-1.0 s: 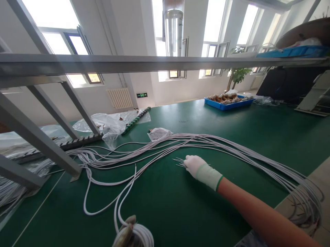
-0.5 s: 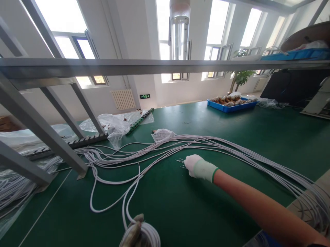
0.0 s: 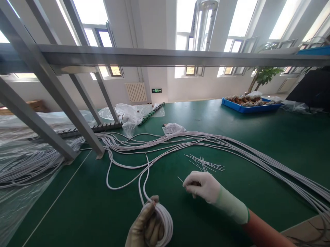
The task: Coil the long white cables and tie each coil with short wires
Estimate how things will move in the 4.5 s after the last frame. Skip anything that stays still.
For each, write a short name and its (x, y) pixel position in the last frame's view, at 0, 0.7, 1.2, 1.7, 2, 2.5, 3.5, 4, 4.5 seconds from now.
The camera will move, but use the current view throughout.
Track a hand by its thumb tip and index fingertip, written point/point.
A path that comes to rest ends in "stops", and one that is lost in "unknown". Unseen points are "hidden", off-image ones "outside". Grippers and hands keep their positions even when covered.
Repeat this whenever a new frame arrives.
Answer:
coiled white cable: (159, 224) (159, 226) (159, 227) (162, 232) (160, 232) (160, 226) (164, 232) (165, 233) hidden
short white tie wire: (182, 181) (197, 149) (173, 203) (166, 230) outside (165, 230) (171, 199) (172, 204) (169, 215)
right hand: (186, 187)/(183, 188) (202, 142)/(198, 142) (183, 196)/(176, 198) (170, 217)/(160, 210) (169, 235)/(158, 207) (162, 232)/(161, 198) (167, 203)/(159, 206) (181, 187)/(176, 186) (174, 220)/(168, 219)

